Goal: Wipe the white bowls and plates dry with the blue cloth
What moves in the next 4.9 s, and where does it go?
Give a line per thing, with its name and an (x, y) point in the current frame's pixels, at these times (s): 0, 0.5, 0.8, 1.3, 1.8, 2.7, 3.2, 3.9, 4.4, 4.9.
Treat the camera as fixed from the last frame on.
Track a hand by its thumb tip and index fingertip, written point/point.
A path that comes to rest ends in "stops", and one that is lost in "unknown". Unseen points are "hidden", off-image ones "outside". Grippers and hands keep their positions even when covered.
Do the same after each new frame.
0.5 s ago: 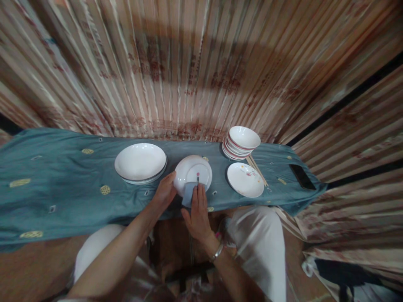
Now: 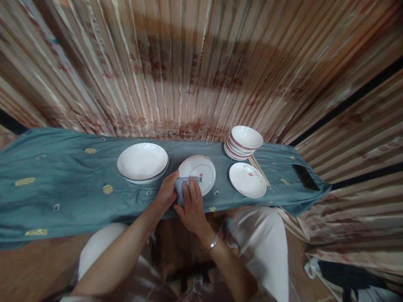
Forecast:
blue cloth: (183, 188) (185, 175) (192, 170) (202, 170) (206, 177) (193, 197) (183, 189) (184, 171) (197, 163) (205, 167)
right hand: (173, 205)/(183, 182) (180, 187)/(190, 167) (188, 180)/(197, 162) (199, 178)/(208, 163) (203, 186)/(214, 172) (187, 210)/(200, 193) (182, 202)/(183, 184) (187, 171)/(186, 159) (200, 164)/(200, 154) (205, 174)/(212, 162)

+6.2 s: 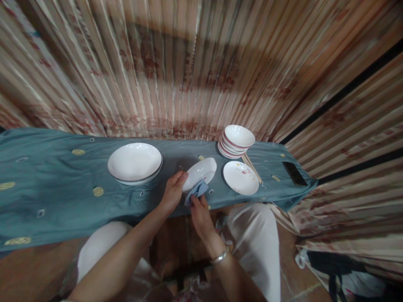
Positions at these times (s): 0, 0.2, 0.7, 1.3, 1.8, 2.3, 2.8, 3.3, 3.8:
blue cloth: (198, 191) (199, 194) (212, 197) (217, 218) (224, 220) (238, 206) (243, 198) (240, 202) (220, 204)
white plate with flower pattern: (199, 174) (204, 178) (208, 183) (211, 194) (222, 191) (239, 184) (241, 177) stops
left hand: (188, 174)/(187, 182) (193, 178)/(190, 188) (202, 191)/(205, 198) (212, 212)/(212, 216) (221, 214)/(224, 213) (220, 190)/(215, 178) (231, 182)/(224, 175) (226, 183)/(224, 176) (211, 191)/(206, 183)
right hand: (191, 194)/(192, 184) (196, 192)/(196, 191) (213, 194)/(211, 193) (219, 205)/(215, 212) (227, 208)/(225, 217) (244, 199)/(240, 203) (250, 188)/(244, 197) (248, 193)/(241, 198) (221, 200)/(215, 202)

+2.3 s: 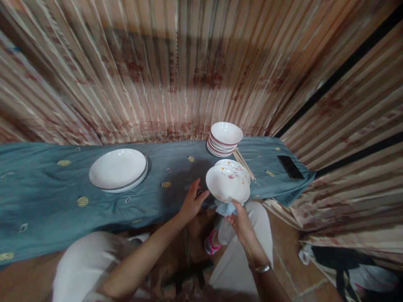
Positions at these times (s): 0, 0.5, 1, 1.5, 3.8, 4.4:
blue cloth: (225, 207) (231, 199) (228, 203) (208, 206) (150, 163) (157, 173)
white plate with flower pattern: (227, 184) (231, 176) stops
plain white deep plate: (118, 169) (118, 169) (118, 169) (118, 169) (116, 165) (158, 174)
left hand: (208, 192)/(203, 179) (219, 182)/(213, 175) (215, 183)/(213, 176) (198, 193)/(194, 185) (107, 178)/(85, 164) (137, 185)/(131, 169)
right hand: (230, 199)/(228, 204) (237, 188)/(233, 197) (235, 193)/(230, 198) (209, 202)/(204, 204) (146, 165)/(147, 167) unknown

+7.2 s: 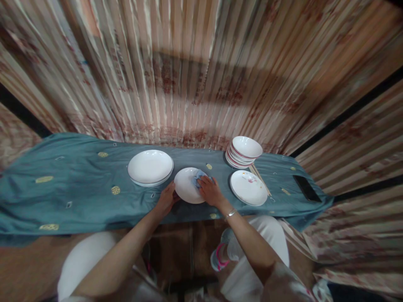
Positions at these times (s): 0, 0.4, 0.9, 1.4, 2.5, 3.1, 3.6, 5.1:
blue cloth: (199, 180) (200, 190) (189, 194) (182, 189) (196, 181) (194, 193) (186, 195) (181, 178)
right hand: (200, 188)/(196, 181) (202, 198)/(198, 192) (191, 205)/(186, 200) (183, 198)/(178, 192) (196, 191)/(192, 185) (195, 202)/(191, 197) (186, 203)/(180, 200) (181, 186)/(178, 178)

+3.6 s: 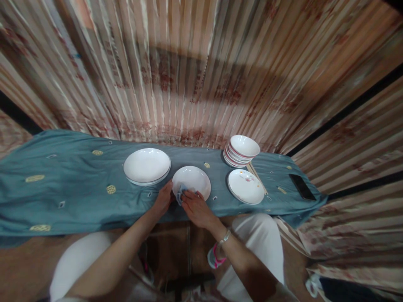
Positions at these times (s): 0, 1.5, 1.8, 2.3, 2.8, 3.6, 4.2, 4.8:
blue cloth: (183, 195) (179, 177) (181, 174) (189, 172) (194, 174) (200, 185) (200, 193) (192, 198)
right hand: (183, 203)/(178, 199) (178, 185)/(176, 177) (181, 184)/(178, 175) (188, 182)/(186, 174) (194, 183)/(191, 177) (201, 191)/(198, 186) (202, 199)/(199, 195) (192, 208)/(188, 202)

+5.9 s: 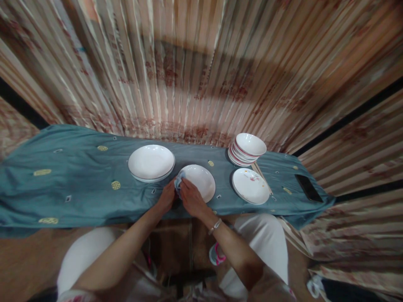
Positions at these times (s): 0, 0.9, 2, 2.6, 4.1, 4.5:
blue cloth: (179, 183) (190, 170) (206, 182) (209, 198) (178, 182) (178, 186)
right hand: (181, 190)/(175, 183) (192, 174)/(190, 166) (210, 183)/(209, 179) (212, 200)/(209, 192) (176, 185)/(179, 186) (178, 189)/(181, 186)

